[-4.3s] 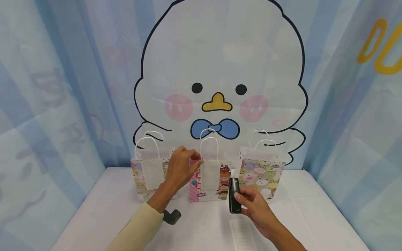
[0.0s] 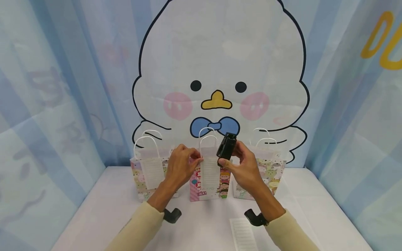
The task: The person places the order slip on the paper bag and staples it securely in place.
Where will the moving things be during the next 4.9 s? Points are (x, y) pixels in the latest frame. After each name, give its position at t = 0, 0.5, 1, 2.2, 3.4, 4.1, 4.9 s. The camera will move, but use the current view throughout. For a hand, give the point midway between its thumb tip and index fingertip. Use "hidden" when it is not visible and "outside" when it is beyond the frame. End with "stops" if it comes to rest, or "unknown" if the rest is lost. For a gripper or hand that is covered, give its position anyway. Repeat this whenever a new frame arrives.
black stapler: (226, 148) (242, 163) (260, 181) (297, 216) (299, 228) (305, 234) (305, 234)
left hand: (203, 157) (203, 157) (199, 153) (245, 158) (253, 157) stops
right hand: (223, 151) (239, 166) (257, 181) (295, 216) (293, 225) (249, 228) (248, 226)

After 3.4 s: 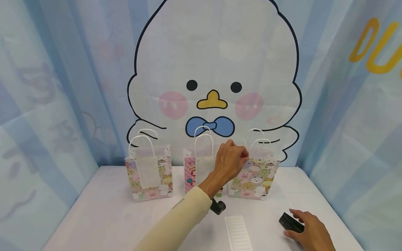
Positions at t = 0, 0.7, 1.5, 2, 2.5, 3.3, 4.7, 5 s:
black stapler: (291, 224) (298, 230) (298, 230) (298, 230) (298, 230) (298, 230) (295, 228) (294, 221)
white paper order slip: (238, 234) (238, 234) (240, 231) (250, 206) (257, 182) (254, 174) stops
right hand: (286, 221) (244, 226) (243, 224) (254, 200) (263, 177) (269, 182) (293, 231) (290, 223)

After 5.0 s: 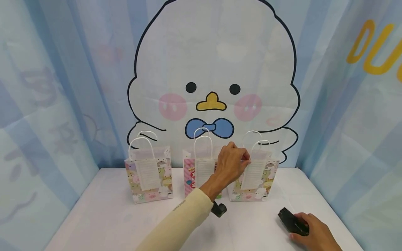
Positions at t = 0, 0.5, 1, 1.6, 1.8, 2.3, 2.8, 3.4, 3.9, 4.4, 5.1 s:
black stapler: (293, 222) (285, 189) (275, 164) (265, 152) (262, 152) (259, 154) (258, 153) (263, 153) (279, 151) (289, 179) (286, 214)
right hand: (290, 225) (283, 191) (270, 168) (261, 156) (259, 156) (257, 158) (256, 158) (259, 157) (275, 155) (287, 182) (284, 217)

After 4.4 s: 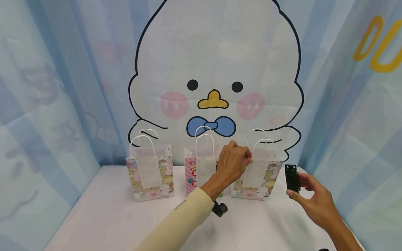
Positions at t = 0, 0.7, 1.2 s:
black stapler: (292, 179) (288, 214) (286, 220)
right hand: (289, 181) (286, 216) (285, 224)

